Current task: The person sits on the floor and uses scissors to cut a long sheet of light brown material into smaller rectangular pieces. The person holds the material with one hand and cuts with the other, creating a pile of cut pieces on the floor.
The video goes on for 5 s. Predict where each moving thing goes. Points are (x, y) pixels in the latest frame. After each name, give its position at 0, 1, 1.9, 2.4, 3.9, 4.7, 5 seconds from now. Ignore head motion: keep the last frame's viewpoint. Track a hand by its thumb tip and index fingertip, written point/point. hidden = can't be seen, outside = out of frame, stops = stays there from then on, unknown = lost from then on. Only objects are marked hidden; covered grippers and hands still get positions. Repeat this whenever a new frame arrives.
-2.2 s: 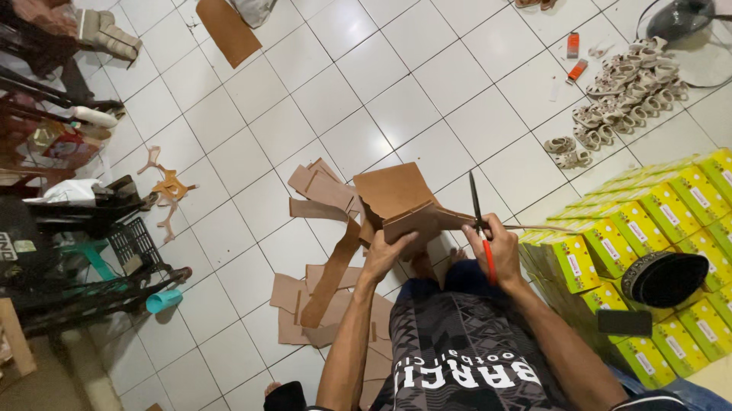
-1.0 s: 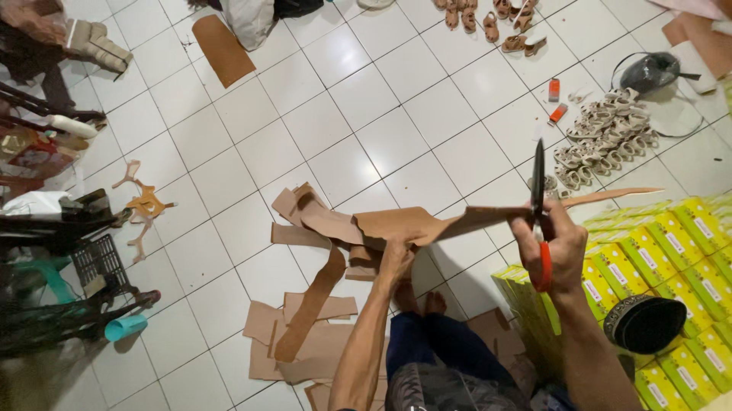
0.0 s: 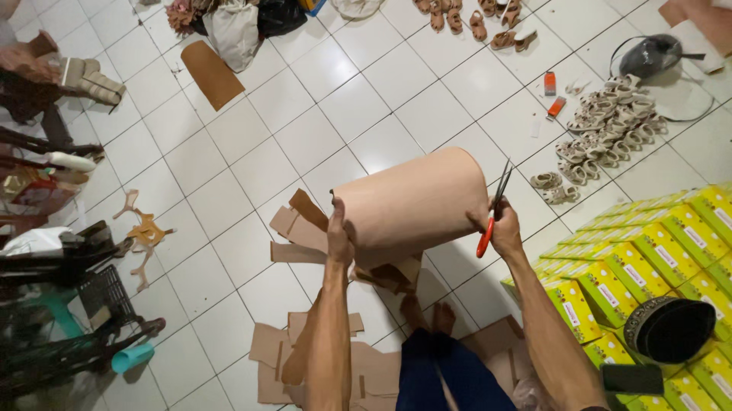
red-handled scissors: (495, 210) (495, 184) (509, 209) (499, 208) (497, 212) (477, 212) (467, 206)
large light brown leather sheet: (409, 208) (409, 205) (432, 223) (431, 229) (432, 237) (423, 240) (416, 235)
left hand: (355, 198)/(357, 193) (370, 231)/(370, 227) (388, 223)/(390, 218) (386, 232)/(381, 227) (396, 258)/(394, 257) (387, 250)/(381, 247) (377, 243)/(371, 243)
right hand: (465, 204)/(483, 200) (473, 187)/(485, 181) (488, 204)/(499, 198) (480, 204)/(488, 200) (477, 207)/(488, 198) (460, 213)/(466, 202) (449, 206)/(454, 197)

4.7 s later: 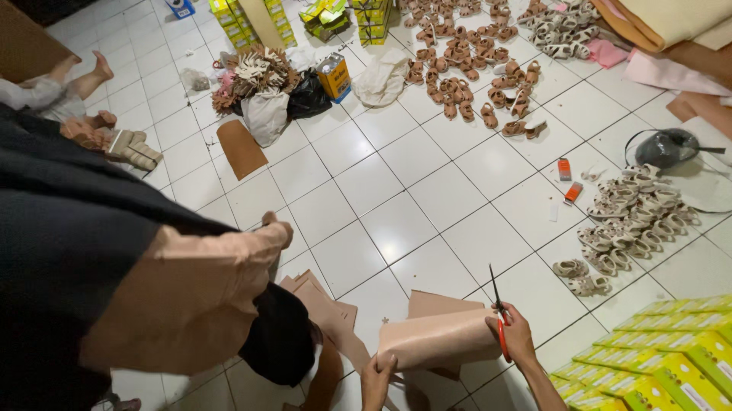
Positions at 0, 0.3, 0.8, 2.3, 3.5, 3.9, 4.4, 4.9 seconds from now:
red-handled scissors: (500, 312) (488, 305) (471, 304) (468, 253) (457, 261) (443, 242) (462, 235) (418, 319)
large light brown leather sheet: (439, 340) (431, 333) (411, 340) (386, 295) (395, 305) (395, 275) (407, 270) (385, 242)
left hand: (397, 348)/(391, 343) (387, 338)/(380, 337) (360, 353)/(363, 353) (365, 335)/(360, 327) (370, 323)/(367, 301) (361, 278)/(360, 270) (375, 282)/(372, 275) (352, 272)/(350, 265)
right hand: (481, 312)/(487, 299) (467, 303)/(473, 292) (452, 305)/(458, 294) (449, 259)/(461, 250) (436, 262)/(451, 257) (430, 244)/(434, 240) (449, 238)/(456, 231) (412, 323)/(412, 319)

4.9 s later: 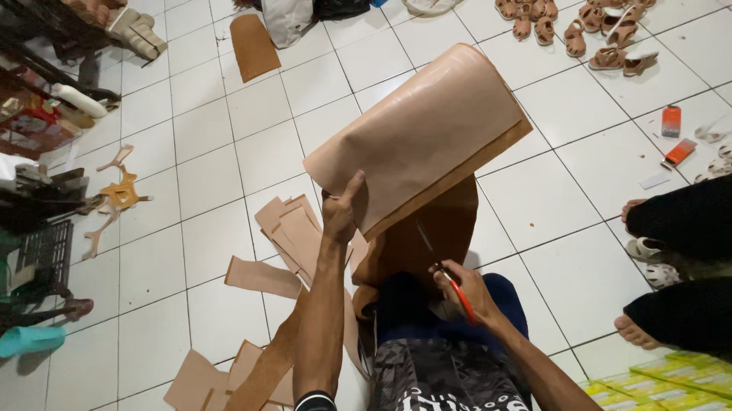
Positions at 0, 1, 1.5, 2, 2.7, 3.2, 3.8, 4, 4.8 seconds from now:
red-handled scissors: (443, 269) (434, 275) (438, 281) (446, 288) (463, 295) (472, 303) (457, 302) (457, 302) (453, 309)
large light brown leather sheet: (419, 143) (437, 189) (453, 223) (460, 243) (462, 244) (465, 236) (468, 258) (456, 246) (453, 265)
left hand: (359, 178)/(359, 171) (378, 226)/(376, 216) (390, 247)/(389, 233) (404, 265)/(393, 240) (414, 264)/(417, 251) (419, 259)/(414, 240) (409, 260)/(412, 248) (412, 266)/(409, 251) (406, 266)/(405, 251)
right hand: (434, 273)/(433, 269) (431, 276)/(429, 298) (431, 284)/(430, 299) (438, 291)/(441, 309) (452, 292)/(445, 292) (453, 300)/(446, 287) (451, 305)/(447, 303) (451, 302)/(443, 301) (446, 312)/(450, 328)

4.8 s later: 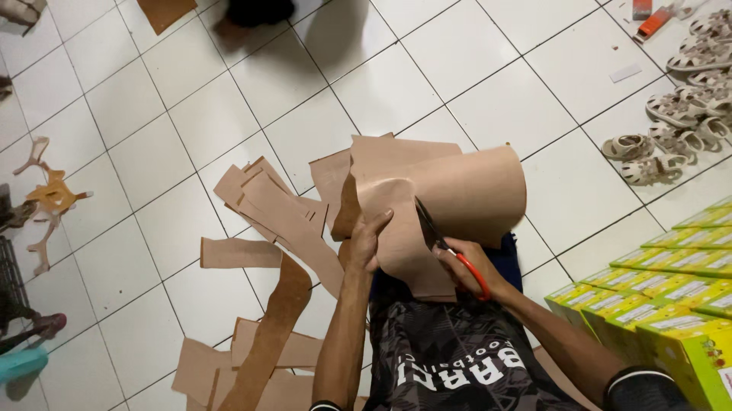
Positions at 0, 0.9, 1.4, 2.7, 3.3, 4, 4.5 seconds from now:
red-handled scissors: (444, 245) (462, 256) (454, 244) (455, 271) (455, 270) (457, 279) (449, 287)
large light brown leather sheet: (437, 200) (440, 202) (438, 191) (436, 219) (447, 220) (445, 221) (442, 229)
left hand: (388, 211)/(385, 196) (399, 210)/(403, 203) (405, 222)/(405, 206) (391, 215)/(396, 206) (404, 242)/(403, 226) (406, 245)/(409, 234) (390, 239)/(383, 221)
right hand: (437, 250)/(444, 265) (453, 256)/(454, 270) (446, 249)/(434, 242) (448, 272)/(453, 291) (448, 273)/(439, 271) (437, 280)/(429, 277) (439, 290)/(432, 286)

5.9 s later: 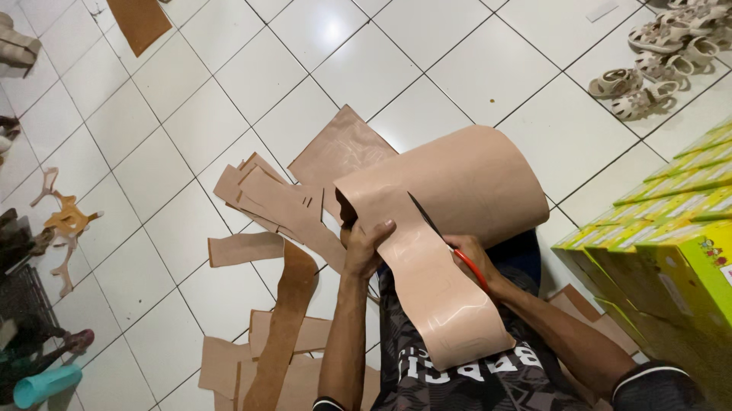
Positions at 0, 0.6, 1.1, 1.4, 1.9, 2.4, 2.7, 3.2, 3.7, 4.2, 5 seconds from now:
red-handled scissors: (447, 243) (430, 240) (426, 240) (427, 241) (431, 241) (419, 230) (428, 240) (416, 229) (420, 240) (411, 224) (414, 226)
large light brown leather sheet: (444, 199) (435, 202) (431, 202) (433, 206) (425, 186) (429, 196) (434, 206) (424, 192) (430, 206) (425, 200) (405, 187)
left hand: (386, 224)/(385, 209) (376, 226)/(374, 210) (371, 220)/(372, 210) (371, 226)/(366, 210) (356, 209)/(354, 202) (363, 220)/(363, 207) (359, 214)/(367, 206) (360, 219)/(363, 206) (353, 212)/(356, 201) (360, 220)/(358, 203) (356, 217)/(357, 201)
right hand: (432, 249)/(428, 247) (418, 252)/(412, 255) (417, 243)/(410, 248) (420, 246)/(418, 256) (421, 245)/(414, 245) (407, 238)/(398, 236) (417, 249)/(414, 246) (403, 239)/(394, 239) (413, 243)/(409, 246) (402, 227)/(414, 245) (407, 231)/(398, 239)

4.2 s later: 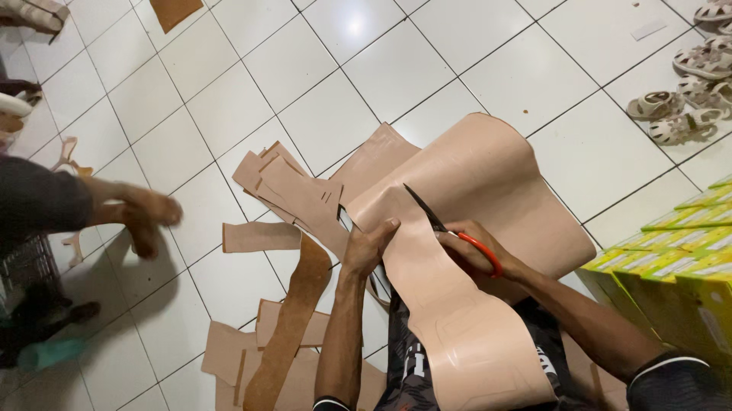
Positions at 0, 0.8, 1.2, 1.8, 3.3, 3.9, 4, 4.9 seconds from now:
large light brown leather sheet: (462, 208) (444, 193) (443, 197) (438, 191) (436, 192) (436, 190) (438, 191) (432, 187)
right hand: (437, 233)/(448, 252) (441, 237)/(430, 245) (441, 245)/(438, 260) (433, 252)/(425, 250) (433, 232)/(440, 250) (428, 219)/(431, 242) (430, 222)/(440, 249) (436, 219)/(437, 246)

